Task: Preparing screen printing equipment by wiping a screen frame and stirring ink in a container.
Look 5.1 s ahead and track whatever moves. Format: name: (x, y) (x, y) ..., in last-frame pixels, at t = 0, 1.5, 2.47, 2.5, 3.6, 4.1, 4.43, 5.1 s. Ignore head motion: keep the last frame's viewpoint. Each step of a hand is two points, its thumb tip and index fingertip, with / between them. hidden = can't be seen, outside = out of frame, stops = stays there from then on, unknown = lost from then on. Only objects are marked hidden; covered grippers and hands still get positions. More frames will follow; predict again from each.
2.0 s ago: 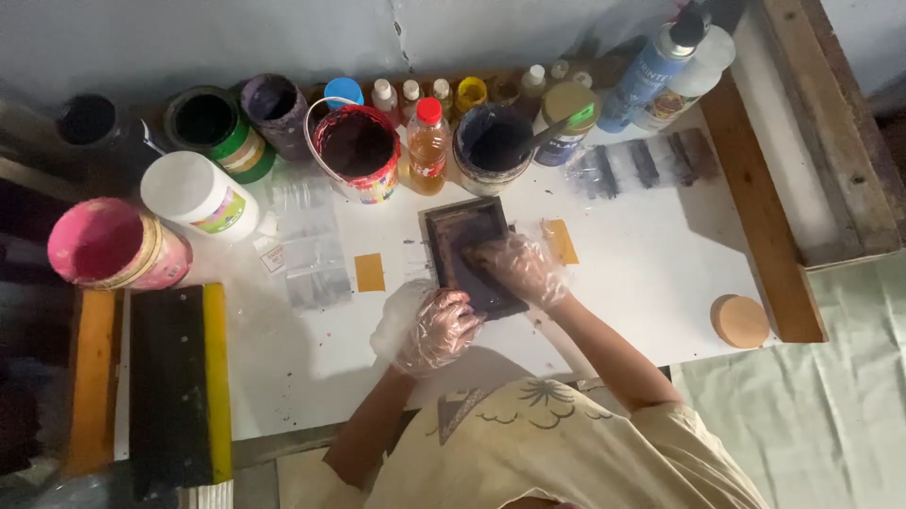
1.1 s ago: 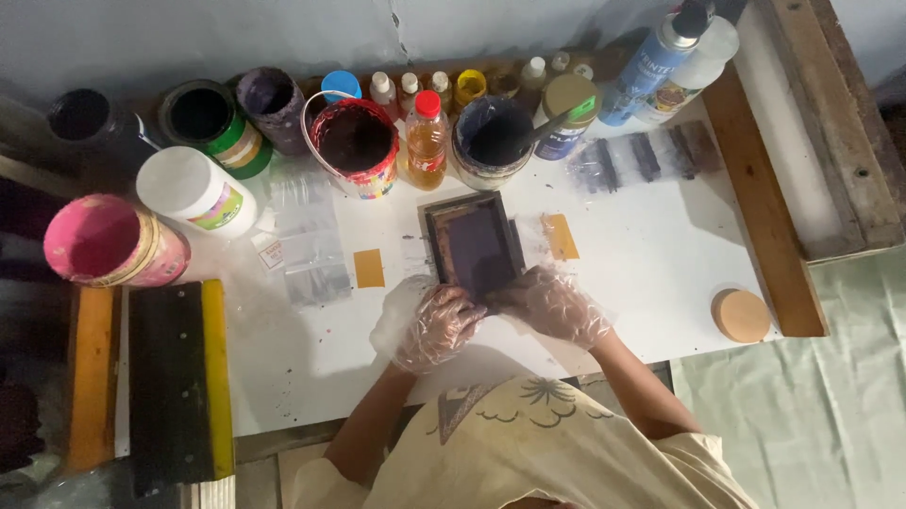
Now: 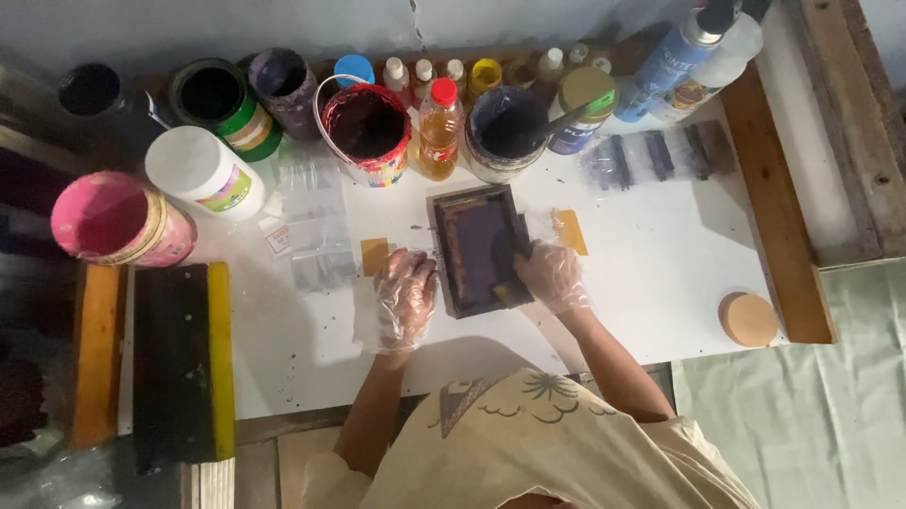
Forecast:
small dark screen printing frame: (480, 250) (508, 251) (436, 250) (438, 249) (431, 246) stops
small ink-stained yellow squeegee: (505, 294) (536, 298) (454, 296) (455, 296) (452, 288) (457, 268) (446, 262) (422, 275)
left hand: (435, 271)/(435, 265) (393, 261)/(395, 258) (404, 270)/(394, 268) (403, 268)/(393, 266) (397, 260)/(387, 263) stops
right hand: (515, 257)/(532, 260) (538, 254)/(548, 253) (460, 264)/(483, 265) (461, 262)/(483, 264) (442, 308)/(452, 278) (447, 272)/(448, 263) (436, 269)/(443, 258) (417, 279)/(418, 274)

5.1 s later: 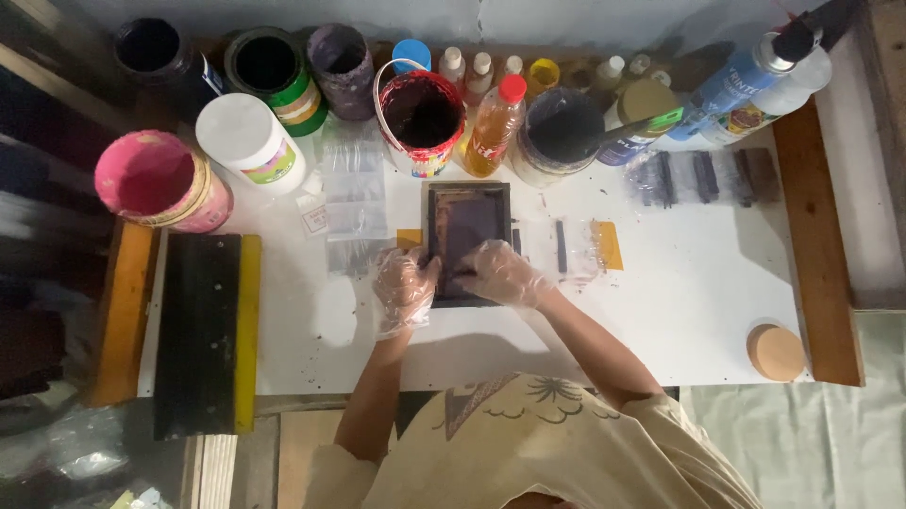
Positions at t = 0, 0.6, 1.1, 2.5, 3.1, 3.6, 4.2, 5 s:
small ink-stained yellow squeegee: (460, 274) (481, 258) (473, 248) (486, 205) (476, 235) (479, 281) (480, 226) (475, 297)
right hand: (457, 278)/(457, 273) (484, 261)/(483, 257) (470, 247)/(473, 242) (477, 214)/(478, 204) (467, 239)/(484, 230) (482, 292)/(477, 277) (467, 230)/(482, 222) (483, 318)/(477, 307)

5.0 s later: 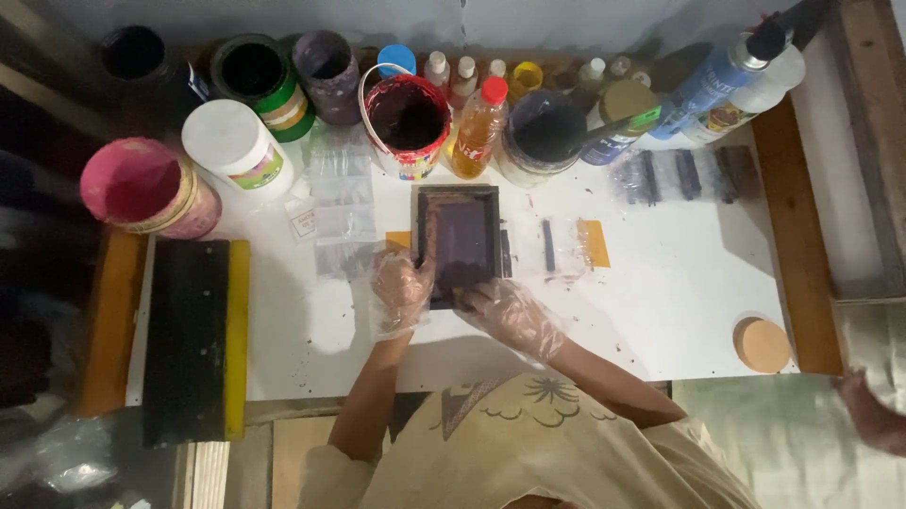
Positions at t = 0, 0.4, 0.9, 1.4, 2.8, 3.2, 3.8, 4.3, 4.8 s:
small dark screen printing frame: (459, 246) (458, 245) (459, 246) (461, 248) (445, 240) (402, 256) (314, 298) (275, 345) (255, 357)
small ink-stained yellow squeegee: (464, 296) (463, 296) (462, 298) (462, 299) (448, 295) (405, 318) hidden hidden hidden
left hand: (434, 247)/(413, 266) (432, 253)/(412, 268) (428, 260)/(413, 263) (430, 250)/(419, 263) (407, 255)/(400, 262) (365, 272)/(350, 276) (269, 332)/(266, 348) (222, 378)/(216, 397) (185, 399)/(183, 415)
right hand: (473, 316)/(467, 306) (472, 309)/(472, 298) (472, 313)/(473, 300) (581, 249)/(583, 246) (578, 243)/(592, 237) (577, 240)/(590, 235) (577, 249)/(584, 243) (378, 346)/(375, 335) (299, 402)/(300, 390)

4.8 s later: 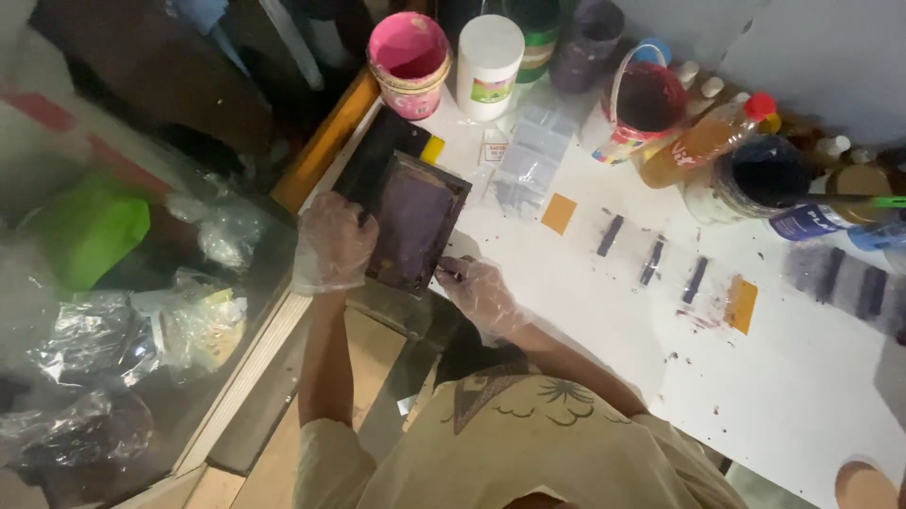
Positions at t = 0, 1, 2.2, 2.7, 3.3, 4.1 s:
left hand: (367, 216)/(358, 228) (360, 203)/(331, 207) (589, 213)/(591, 201) (596, 206)/(604, 189) (599, 215)/(599, 210) (621, 209)/(632, 199)
right hand: (437, 272)/(439, 265) (462, 262)/(462, 250) (742, 283)/(760, 281) (742, 282)/(746, 280) (730, 284)/(733, 280) (743, 271)/(751, 274)

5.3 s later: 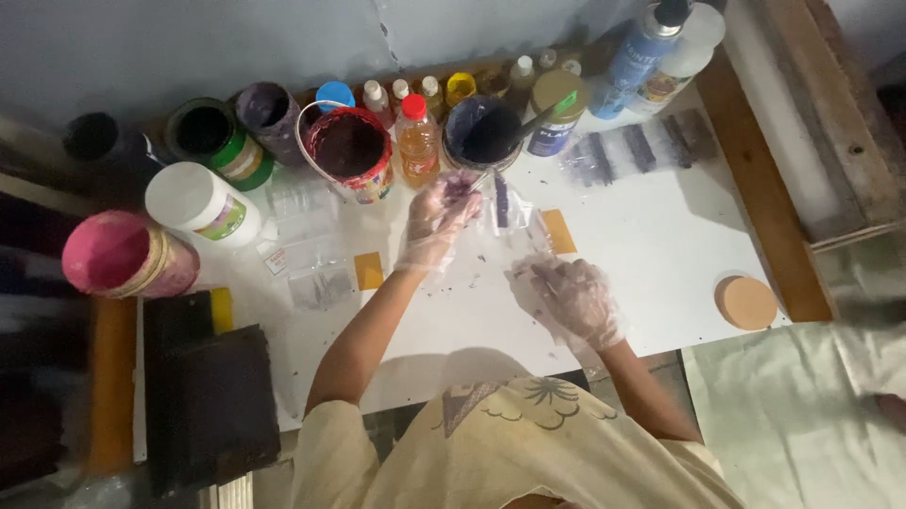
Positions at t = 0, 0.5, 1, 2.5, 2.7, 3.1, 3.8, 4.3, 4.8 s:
clear plastic strip with three dark printed bars: (507, 205) (573, 171) (597, 161) (602, 200) (602, 195) (629, 165) (630, 154) (639, 147) (639, 145)
left hand: (482, 195)/(472, 179) (563, 146)/(556, 126) (620, 95)/(620, 78) (565, 190)/(561, 169) (560, 191)/(557, 173) (575, 168)/(575, 147) (586, 159)/(591, 150) (581, 156)/(594, 137) (588, 151)/(593, 143)
right hand: (535, 283)/(538, 272) (549, 273)/(547, 268) (555, 277)/(556, 274) (675, 184)/(659, 173) (688, 181)/(681, 170) (717, 136)/(706, 132) (723, 125)/(721, 131) (730, 105)/(743, 119) (745, 121)/(745, 123)

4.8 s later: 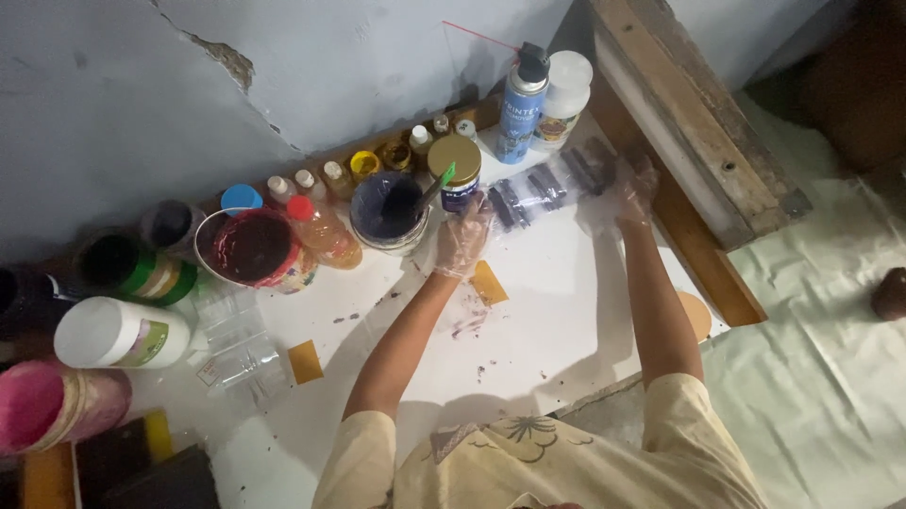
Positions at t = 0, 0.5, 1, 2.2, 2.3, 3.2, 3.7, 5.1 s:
tub of dark purple ink: (389, 213) (389, 213) (389, 213) (389, 213) (389, 213) (381, 210) (388, 209) (394, 237)
green-handled ink spatula: (436, 188) (436, 188) (436, 188) (436, 188) (436, 188) (436, 188) (406, 226) (420, 241)
left hand: (485, 211)/(487, 204) (473, 254)/(468, 249) (333, 332)/(326, 325) (301, 350)/(319, 368) (313, 353)/(321, 366) (361, 243)/(368, 241) (378, 241)/(373, 241) (365, 266)/(359, 253)
right hand: (622, 158)/(625, 158) (614, 199)/(623, 192) (486, 276)/(491, 261) (481, 296)/(466, 321) (478, 298)/(461, 325) (424, 229)/(423, 197) (391, 227)/(397, 221) (424, 233)/(416, 230)

